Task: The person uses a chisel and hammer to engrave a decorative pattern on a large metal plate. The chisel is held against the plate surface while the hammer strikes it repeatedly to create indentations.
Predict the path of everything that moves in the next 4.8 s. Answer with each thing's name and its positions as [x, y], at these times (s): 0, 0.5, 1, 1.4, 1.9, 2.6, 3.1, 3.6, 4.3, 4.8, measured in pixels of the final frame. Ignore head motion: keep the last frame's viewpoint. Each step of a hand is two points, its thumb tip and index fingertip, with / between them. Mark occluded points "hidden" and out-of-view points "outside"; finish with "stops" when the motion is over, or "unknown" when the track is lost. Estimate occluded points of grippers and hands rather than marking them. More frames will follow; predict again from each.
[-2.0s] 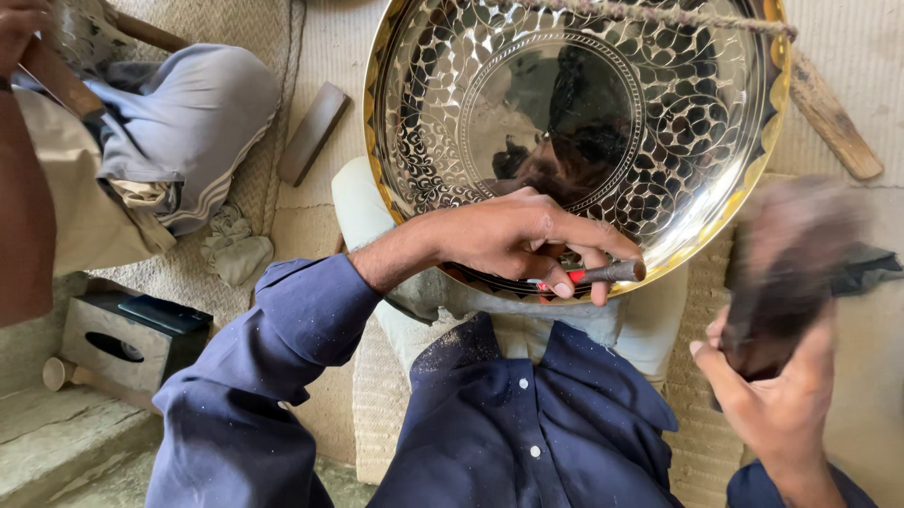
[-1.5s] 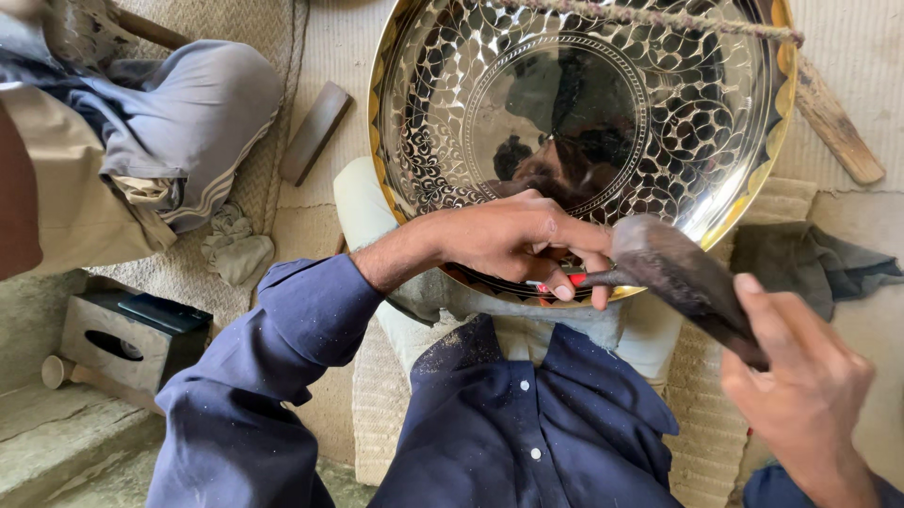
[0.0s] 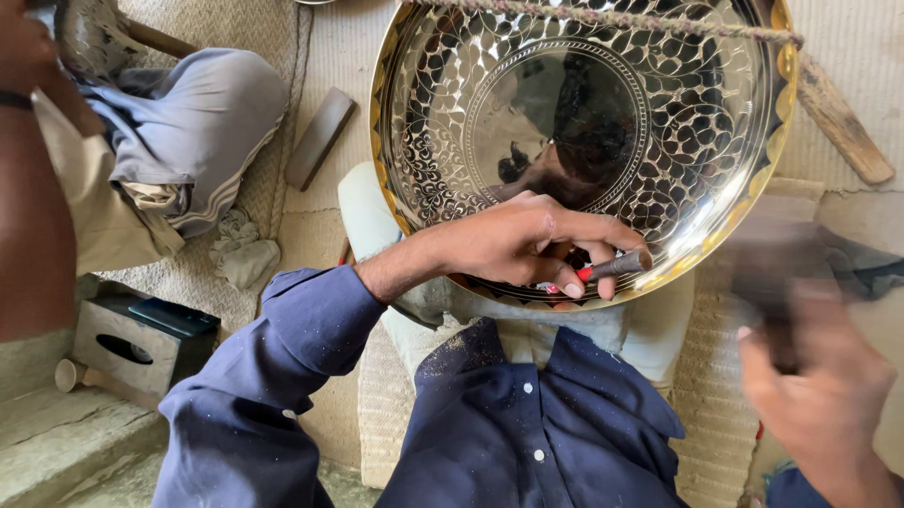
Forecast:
metal chisel with red band: [609, 268] [608, 256] [601, 257] [599, 257] [608, 256] [600, 260] [606, 243] stops
dark wooden mallet stick: [774, 289] [861, 334] [695, 262] [691, 258] [793, 226] [700, 257] [848, 234] [863, 237] [758, 237] [720, 243]
left hand: [583, 288]/[653, 245] [586, 279]/[647, 232] [587, 280]/[645, 232] [581, 275]/[644, 229] [575, 271]/[647, 235] [573, 268]/[646, 237] [583, 269]/[635, 221] [582, 269]/[641, 216] [579, 269]/[644, 219] [579, 268]/[641, 228]
right hand: [743, 334]/[784, 305] [774, 330]/[846, 289] [731, 319]/[776, 258] [740, 316]/[795, 245] [742, 304]/[799, 231] [761, 308]/[803, 238] [760, 296]/[821, 241] [777, 296]/[818, 278] [757, 294]/[804, 219] [764, 300]/[823, 219]

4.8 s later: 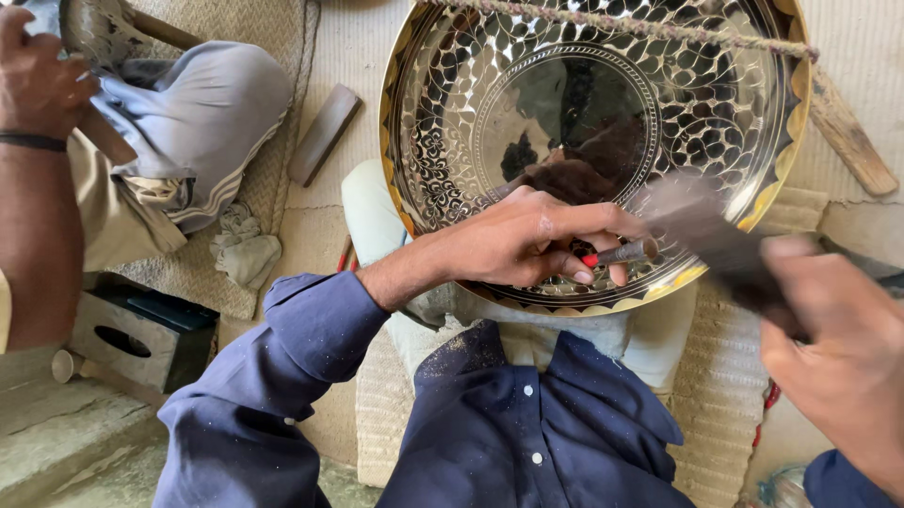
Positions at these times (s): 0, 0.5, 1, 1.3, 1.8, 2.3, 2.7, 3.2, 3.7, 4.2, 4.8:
metal chisel with red band: [612, 255] [614, 257] [609, 251] [607, 238] [615, 241] [615, 244] [617, 245] [613, 244] [612, 244] [607, 228] [623, 223]
dark wooden mallet stick: [727, 254] [788, 244] [726, 248] [717, 239] [829, 249] [755, 231] [754, 225] [760, 229] [808, 232] [714, 222] [826, 300]
left hand: [586, 274]/[651, 238] [590, 280]/[647, 239] [590, 271]/[646, 230] [598, 264]/[626, 216] [599, 270]/[650, 220] [593, 262]/[652, 216] [591, 262]/[651, 214] [594, 269]/[649, 222] [592, 266]/[647, 218] [604, 254]/[633, 202] [604, 260]/[662, 202]
right hand: [769, 313]/[833, 234] [780, 310]/[812, 248] [774, 304]/[800, 240] [778, 309]/[797, 250] [789, 303]/[825, 284] [771, 291]/[792, 228] [771, 294]/[799, 226] [787, 293]/[814, 242] [808, 298]/[836, 235] [789, 300]/[809, 244] [726, 325]/[840, 302]

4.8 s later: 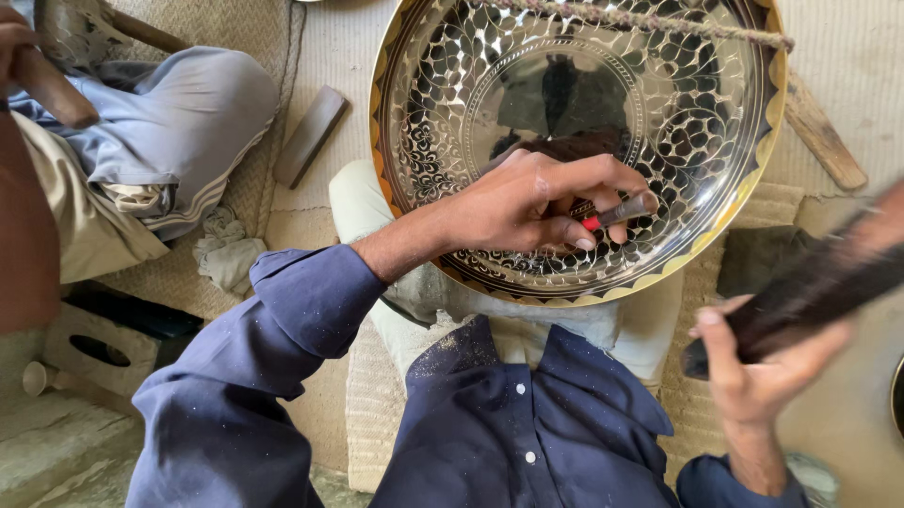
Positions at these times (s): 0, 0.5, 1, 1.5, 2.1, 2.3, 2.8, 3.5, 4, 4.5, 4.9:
metal chisel with red band: [614, 214] [617, 230] [616, 233] [615, 234] [621, 235] [620, 235] [619, 221] [631, 239] stops
dark wooden mallet stick: [808, 289] [726, 243] [811, 215] [716, 235] [732, 231] [739, 234] [730, 226] [831, 349] [726, 246] [851, 227] [861, 233]
left hand: [596, 252]/[652, 193] [593, 256]/[649, 217] [585, 253]/[652, 214] [585, 254]/[651, 218] [584, 247]/[654, 208] [573, 241]/[655, 207] [604, 242]/[663, 193] [602, 253]/[672, 219] [595, 243]/[676, 210] [595, 246]/[659, 231] [597, 248]/[667, 227]
right hand: [713, 317]/[821, 292] [737, 309]/[810, 262] [742, 297]/[814, 239] [756, 296]/[815, 237] [764, 298]/[818, 226] [766, 294]/[817, 225] [759, 303]/[810, 268] [739, 316]/[869, 283] [753, 303]/[844, 247] [761, 302]/[831, 246] [770, 300]/[838, 252]

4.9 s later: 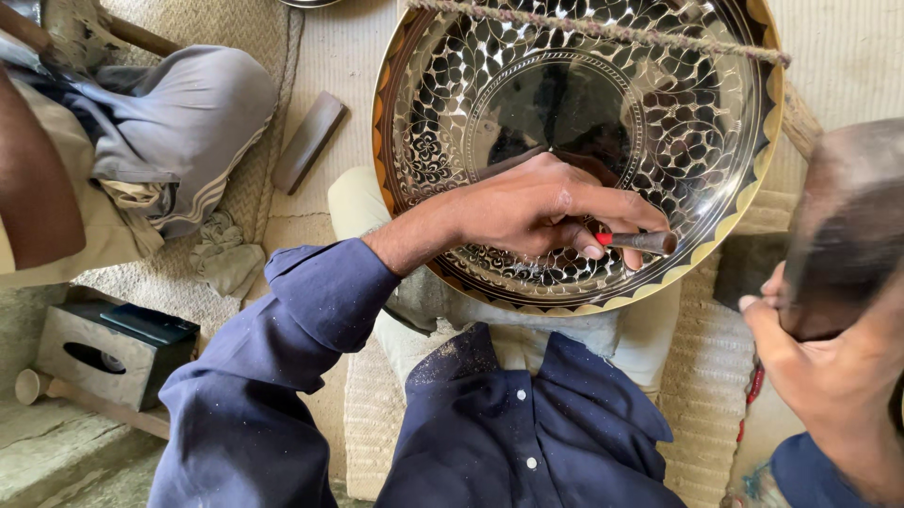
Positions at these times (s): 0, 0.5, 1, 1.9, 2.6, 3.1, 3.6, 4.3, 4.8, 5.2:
metal chisel with red band: [631, 241] [634, 243] [631, 208] [624, 201] [636, 262] [635, 264] [635, 266] [633, 267] [636, 270] [641, 268]
dark wooden mallet stick: [847, 233] [743, 248] [798, 223] [766, 240] [837, 329] [866, 343] [783, 297] [776, 291] [811, 294] [804, 294]
left hand: [595, 248]/[663, 226] [588, 240]/[668, 219] [609, 233]/[660, 190] [615, 230]/[664, 178] [604, 276]/[677, 245] [601, 272]/[678, 244] [600, 275]/[681, 250] [601, 279]/[677, 254] [601, 275]/[681, 253] [596, 266]/[684, 254]
right hand: [763, 300]/[826, 251] [770, 307]/[826, 251] [779, 299]/[851, 249] [747, 302]/[808, 247] [734, 353]/[831, 343] [783, 351]/[825, 336] [758, 342]/[817, 288] [782, 342]/[820, 297] [789, 350]/[827, 303] [799, 347]/[846, 285]

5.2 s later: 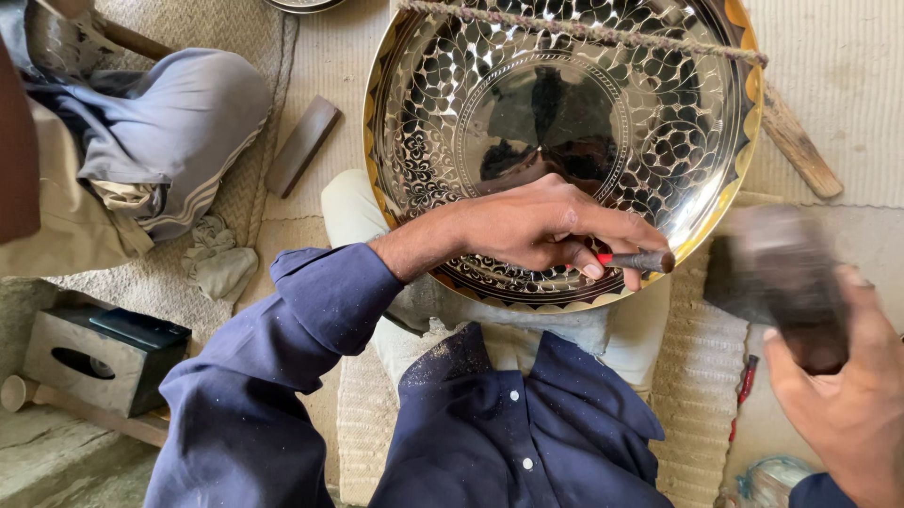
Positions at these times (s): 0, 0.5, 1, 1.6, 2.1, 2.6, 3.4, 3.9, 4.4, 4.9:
metal chisel with red band: [631, 261] [634, 255] [641, 268] [639, 251] [644, 249] [646, 248] [647, 252] [646, 254] [655, 271] [651, 293]
dark wooden mallet stick: [791, 285] [854, 288] [757, 277] [756, 285] [771, 274] [837, 261] [825, 264] [776, 278] [763, 311] [737, 352]
left hand: [588, 260]/[673, 245] [603, 266]/[678, 234] [598, 265]/[684, 250] [609, 271]/[682, 241] [613, 265]/[684, 229] [616, 265]/[682, 227] [611, 260]/[685, 228] [606, 257]/[683, 230] [621, 292]/[703, 263] [609, 304]/[691, 292]
right hand: [786, 338]/[831, 275] [778, 321]/[848, 282] [666, 319]/[742, 296] [740, 339]/[819, 297] [773, 327]/[827, 280] [785, 326]/[843, 262] [790, 322]/[873, 255] [778, 330]/[848, 267] [667, 357]/[742, 340] [740, 398]/[856, 421]

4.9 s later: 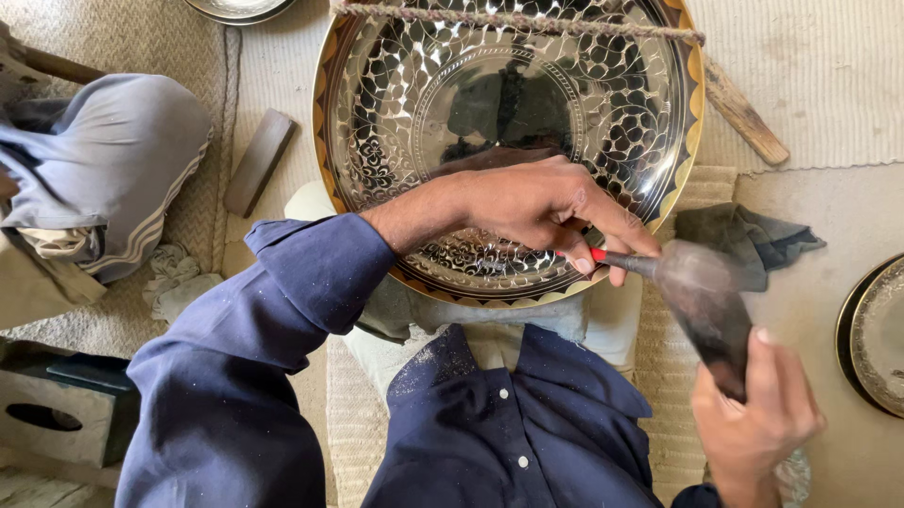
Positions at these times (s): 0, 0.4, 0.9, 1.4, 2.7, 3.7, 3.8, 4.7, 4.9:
metal chisel with red band: [626, 261] [623, 263] [624, 267] [623, 268] [607, 215] [611, 233] stops
dark wooden mallet stick: [710, 313] [712, 305] [823, 321] [734, 308] [724, 279] [767, 255] [703, 253] [757, 248] [758, 243]
left hand: [587, 277]/[663, 255] [587, 277]/[665, 257] [585, 277]/[664, 259] [588, 279]/[663, 262] [586, 247]/[632, 185] [584, 256]/[646, 216] [583, 254]/[645, 217] [577, 245]/[648, 217] [577, 246]/[645, 218]
right hand: [718, 357]/[824, 362] [723, 346]/[823, 316] [749, 351]/[807, 325] [758, 356]/[826, 328] [640, 317]/[712, 297] [716, 316]/[774, 254] [712, 310]/[766, 256] [740, 302]/[801, 251] [739, 302]/[795, 244]

